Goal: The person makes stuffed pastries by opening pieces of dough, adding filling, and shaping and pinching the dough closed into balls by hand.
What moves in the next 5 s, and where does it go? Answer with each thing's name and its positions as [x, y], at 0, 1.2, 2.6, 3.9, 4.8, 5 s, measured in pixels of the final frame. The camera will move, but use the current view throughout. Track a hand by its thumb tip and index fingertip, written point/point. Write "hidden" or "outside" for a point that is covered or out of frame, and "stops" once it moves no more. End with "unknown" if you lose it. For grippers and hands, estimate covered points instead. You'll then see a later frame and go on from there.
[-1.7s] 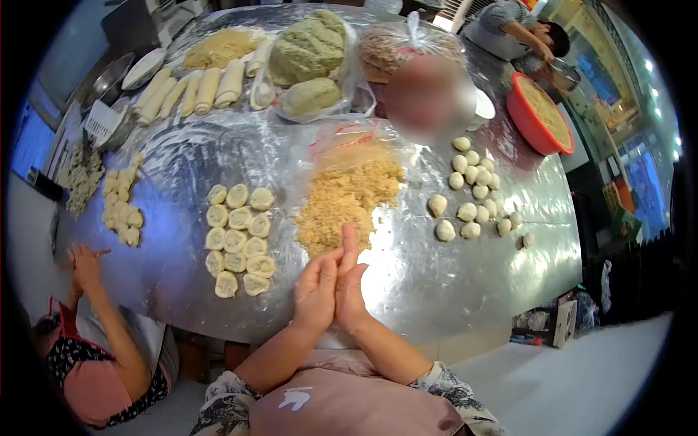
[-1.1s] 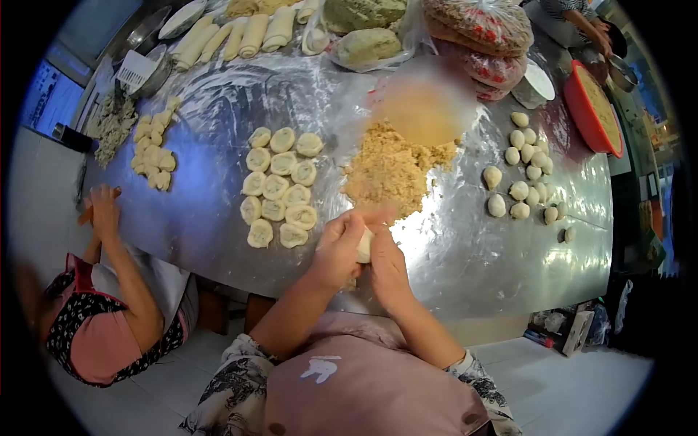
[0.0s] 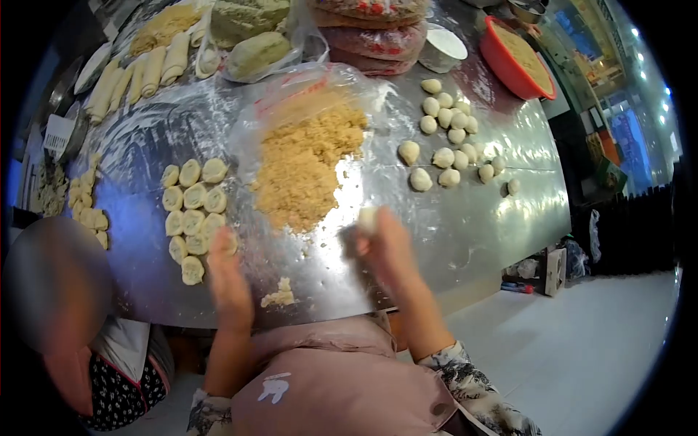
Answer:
pale stuffed dough ball: [369, 221] [482, 118] stops
pale stuffed dough piece: [192, 270] [253, 270] [285, 239] [310, 236] hidden hidden
left hand: [227, 256]/[223, 233] [249, 259]/[263, 253] [288, 233]/[293, 219] [305, 241]/[318, 223] [297, 242]/[315, 224] [285, 228]/[310, 218]
right hand: [385, 209]/[362, 219] [336, 234]/[342, 217] [321, 229]/[321, 220] [337, 206]/[316, 195] [302, 223]/[319, 179] [321, 229]/[306, 184]

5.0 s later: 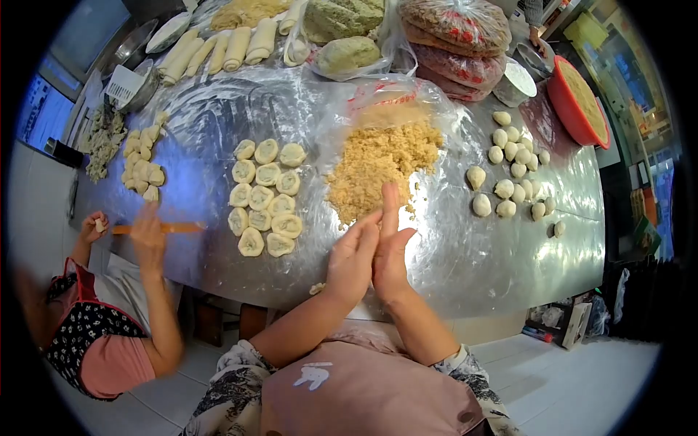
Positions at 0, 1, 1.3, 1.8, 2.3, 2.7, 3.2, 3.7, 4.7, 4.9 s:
pale stuffed dough piece: hidden [362, 255] [361, 250] [517, 196] [555, 163] stops
pale stuffed dough piece: [251, 243] [251, 243] [251, 243] [251, 243] [257, 248] [282, 253] [340, 251] [364, 231] [362, 251] hidden
left hand: [366, 221]/[386, 217] [337, 222]/[369, 232] [342, 219]/[373, 231] [263, 236]/[236, 224] [262, 250]/[249, 246] [279, 252]/[291, 235] [343, 244]/[353, 234] [366, 222]/[383, 218] [369, 246]/[380, 231] [372, 252]/[380, 236]
right hand: [407, 227]/[392, 185] [372, 236]/[346, 244] [380, 239]/[350, 254] [546, 210]/[519, 194] [392, 221]/[408, 192] [404, 239]/[416, 220] [402, 229]/[407, 216] [378, 241]/[379, 225] [349, 275]/[365, 226] [358, 259]/[359, 234]

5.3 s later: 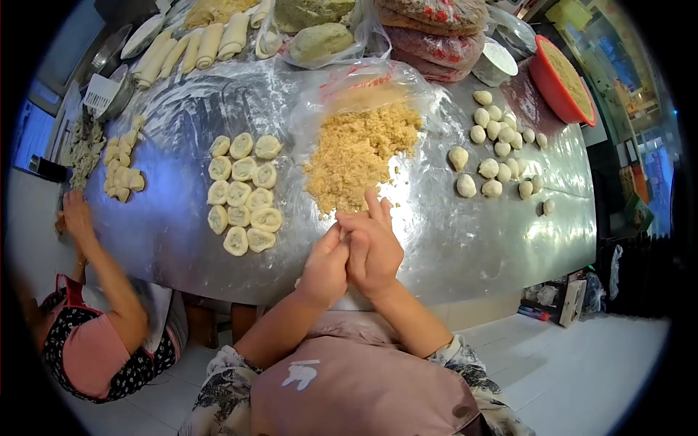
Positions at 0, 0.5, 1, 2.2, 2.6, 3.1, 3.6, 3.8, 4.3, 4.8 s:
pale stuffed dough piece: hidden hidden [365, 236] [325, 247] [330, 251] [523, 169] [545, 160] stops
pale stuffed dough piece: [236, 242] [236, 242] [236, 242] [236, 242] [236, 242] [236, 242] [238, 248] [260, 249] [306, 251] [319, 248]
left hand: [351, 229]/[368, 213] [345, 251]/[356, 212] [350, 237]/[365, 214] [292, 213]/[334, 215] [318, 219]/[345, 227] [237, 250]/[211, 242] [248, 248]/[231, 241] [266, 252]/[267, 234] [305, 242]/[319, 235] [322, 244]/[330, 231]
right hand: [353, 228]/[349, 215] [356, 221]/[328, 219] [372, 190]/[382, 160] [338, 232]/[319, 242] [346, 230]/[319, 251] [534, 190]/[511, 171] [357, 222]/[371, 196] [365, 232]/[367, 216] [381, 245]/[379, 223] [374, 227]/[374, 214]

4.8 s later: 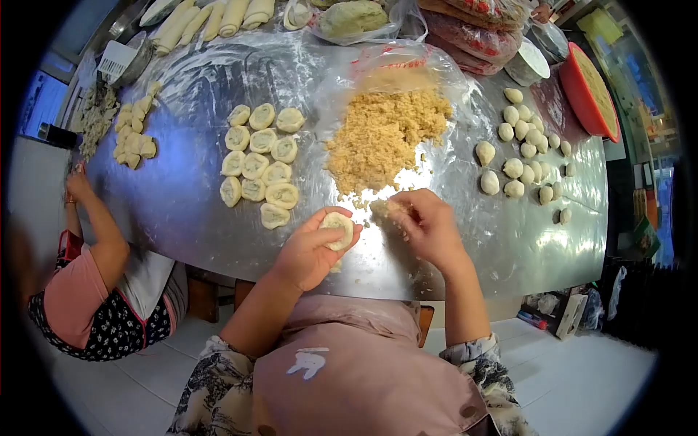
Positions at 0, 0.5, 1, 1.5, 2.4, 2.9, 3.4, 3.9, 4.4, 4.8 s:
pale stuffed dough piece: [337, 231] [369, 220] [362, 212] [370, 231] [382, 218] [370, 234] [343, 236] [313, 237] [287, 238] [282, 241]
left hand: [341, 227]/[350, 214] [366, 202]/[382, 196] [366, 207]/[372, 197] [369, 222]/[382, 209] [374, 218]/[384, 201] [327, 233]/[348, 172] [382, 286]/[392, 219] [357, 243]/[357, 228] [303, 212]/[316, 217] [250, 190]/[269, 228]
right hand: [396, 214]/[397, 201] [384, 224]/[383, 206] [382, 218]/[382, 207] [348, 254]/[367, 200] [417, 190]/[395, 170] [385, 209]/[370, 211] [382, 203]/[396, 163] [349, 242]/[353, 228] [348, 251]/[347, 242] [336, 255]/[342, 222]

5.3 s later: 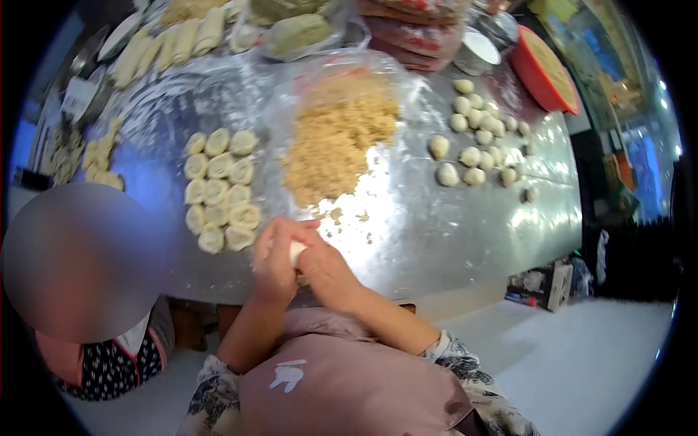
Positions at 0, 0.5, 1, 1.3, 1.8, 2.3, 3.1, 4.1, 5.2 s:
pale stuffed dough piece: [296, 254] [526, 141] stops
pale stuffed dough piece: [211, 239] [211, 239] [217, 244] [214, 251] [247, 256] [269, 254] [287, 251] [314, 220] hidden
left hand: [273, 226]/[299, 209] [211, 242]/[182, 234] [225, 242]/[207, 245] [221, 247]/[208, 238] [237, 252]/[252, 238] [271, 254]/[280, 235] [296, 250]/[302, 237] [317, 217]/[325, 205] [320, 221]/[348, 214]
right hand: [299, 251]/[288, 237] [543, 171]/[517, 149] [316, 229]/[358, 181] [323, 181]/[324, 152] [268, 184]/[272, 163] [337, 211]/[336, 192] [347, 211]/[346, 202] [328, 230]/[325, 216] [311, 245]/[309, 208]

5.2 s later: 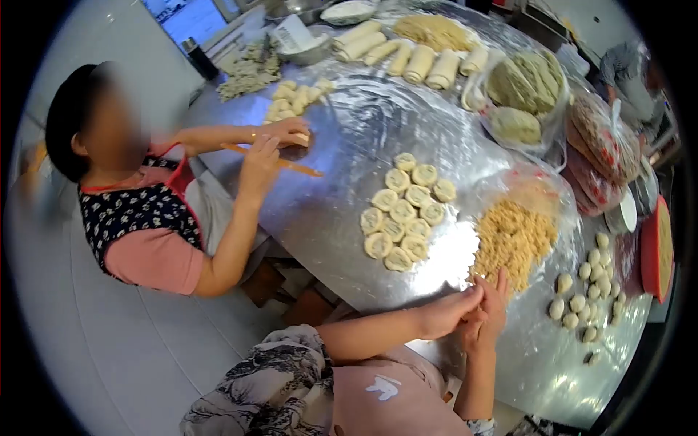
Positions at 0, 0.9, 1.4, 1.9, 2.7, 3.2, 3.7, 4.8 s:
left hand: [479, 293]/[494, 299] [477, 301]/[489, 291] [484, 300]/[493, 295] [474, 277]/[488, 264] [460, 255]/[472, 272] [469, 275]/[485, 272] [476, 292]/[493, 265] [380, 257]/[359, 232]
right hand: [481, 310]/[479, 280] [480, 293]/[481, 283] [504, 300]/[489, 270] [484, 294]/[485, 272] [464, 294]/[472, 276] [477, 301]/[463, 291] [491, 298]/[459, 295] [606, 319]/[600, 306]

